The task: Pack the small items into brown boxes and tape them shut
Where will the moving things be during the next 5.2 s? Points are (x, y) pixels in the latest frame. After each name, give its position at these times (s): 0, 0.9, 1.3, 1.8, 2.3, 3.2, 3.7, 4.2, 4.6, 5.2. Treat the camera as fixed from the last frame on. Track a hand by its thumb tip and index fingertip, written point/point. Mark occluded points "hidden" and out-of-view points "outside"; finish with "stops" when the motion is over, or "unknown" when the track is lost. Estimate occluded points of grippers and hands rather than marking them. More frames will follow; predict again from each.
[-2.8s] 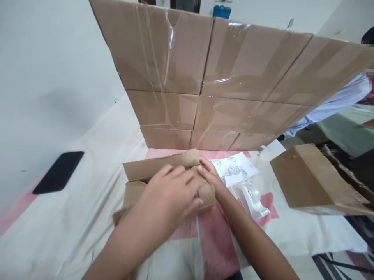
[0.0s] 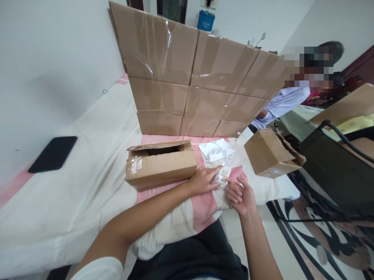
left hand: (220, 186)/(222, 166) (220, 192)/(221, 162) (220, 191)/(218, 160) (219, 191)/(219, 162) (226, 196)/(223, 166) (223, 193)/(220, 164) (223, 189)/(221, 164) (222, 191)/(221, 163) stops
right hand: (235, 178)/(226, 178) (222, 182)/(229, 196) (223, 195)/(229, 210) (219, 193)/(222, 212) stops

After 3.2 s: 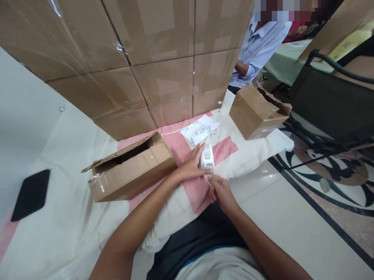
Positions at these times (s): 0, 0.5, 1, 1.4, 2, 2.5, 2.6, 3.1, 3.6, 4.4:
strip of clear tape: (209, 175) (208, 175) (209, 176) (209, 176) (209, 176) (209, 177) (209, 177) (211, 168) (193, 161) (34, 144)
left hand: (213, 172)/(205, 144) (212, 167)/(205, 144) (212, 170)/(205, 143) (212, 170)/(205, 143) (212, 171)/(205, 143) (210, 176)/(204, 145) (210, 176)/(204, 145) (204, 158)/(208, 151) (187, 160)/(189, 166) (12, 137)/(22, 149)
right hand: (207, 175)/(213, 191) (208, 175)/(213, 190) (207, 175)/(213, 189) (207, 176)/(214, 189) (208, 176)/(213, 189) (207, 178)/(214, 191) (208, 179)/(215, 192) (213, 172)/(222, 182) (188, 164)/(195, 166) (159, 142)/(153, 142)

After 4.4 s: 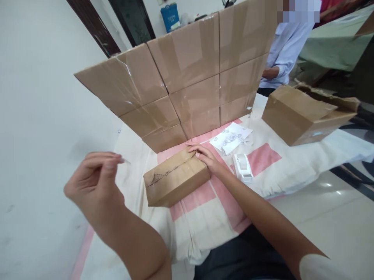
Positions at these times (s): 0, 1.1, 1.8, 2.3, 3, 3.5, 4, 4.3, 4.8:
strip of clear tape: (126, 161) (178, 164) (183, 167) (185, 167) (185, 162) (186, 161) (187, 167) (187, 166) (183, 162)
left hand: (117, 157)/(121, 165) (175, 163)/(172, 164) (180, 170)/(175, 168) (182, 166)/(176, 170) (185, 168)/(178, 163) (184, 162)/(177, 159) (184, 168)/(175, 168) (186, 167)/(180, 165) (186, 167)/(181, 158)

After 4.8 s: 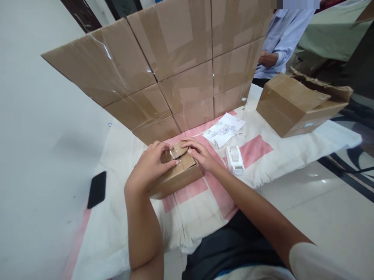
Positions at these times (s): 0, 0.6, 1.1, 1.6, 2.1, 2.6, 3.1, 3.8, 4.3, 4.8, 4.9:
long brown cardboard box: (172, 171) (170, 171) (160, 166) stops
strip of clear tape: (175, 156) (175, 154) (171, 158) (168, 162) stops
small white sticker: hidden hidden hidden hidden hidden (208, 143) (209, 147) (209, 146) (211, 148) stops
small sticker backing paper: hidden hidden hidden hidden hidden (208, 140) (211, 144) (210, 143) (212, 126) (216, 126) (217, 125)
left hand: (178, 161)/(173, 152) (170, 150)/(175, 147) (183, 153)/(185, 151) (237, 174)/(238, 178) (224, 158)/(226, 162) (214, 150)/(206, 147) (211, 145)/(210, 152) (210, 147)/(210, 153) (212, 150)/(212, 155) stops
right hand: (187, 151)/(183, 150) (187, 151)/(182, 150) (203, 133)/(201, 129) (217, 132)/(213, 132) (212, 139)/(211, 140) (209, 144)/(212, 147) (210, 148)/(207, 148) (207, 140)/(209, 144) (214, 130)/(211, 129) (213, 130)/(225, 132) (215, 129)/(226, 131)

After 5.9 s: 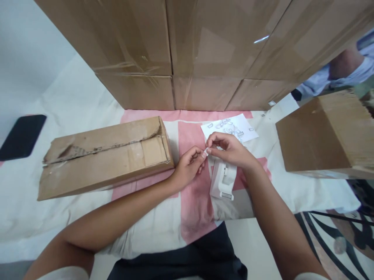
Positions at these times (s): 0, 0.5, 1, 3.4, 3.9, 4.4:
long brown cardboard box: (108, 158) (108, 158) (120, 157) outside (357, 187) hidden
small white sticker: (206, 152) (224, 134) (173, 156) hidden hidden hidden
left hand: (209, 150)/(203, 159) (145, 158)/(140, 147) (113, 137)/(111, 129) (88, 133)/(92, 134) (102, 132)/(109, 134) (111, 131)/(118, 137)
right hand: (205, 151)/(210, 148) (224, 129)/(224, 129) (172, 151)/(172, 157) unknown

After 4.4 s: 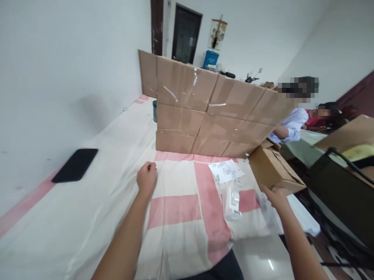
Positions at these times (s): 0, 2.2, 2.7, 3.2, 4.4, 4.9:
green lidded tub: (155, 110) (155, 110) (155, 111) (154, 109) (82, 86) (95, 195)
small open cardboard box: hidden (161, 110) (161, 110) (165, 108) (127, 87) (146, 160)
left hand: (154, 165)/(156, 169) (153, 107)/(141, 101) (156, 119)/(147, 110) (155, 118)/(148, 110) (89, 91)/(70, 78) (75, 207)/(82, 181)

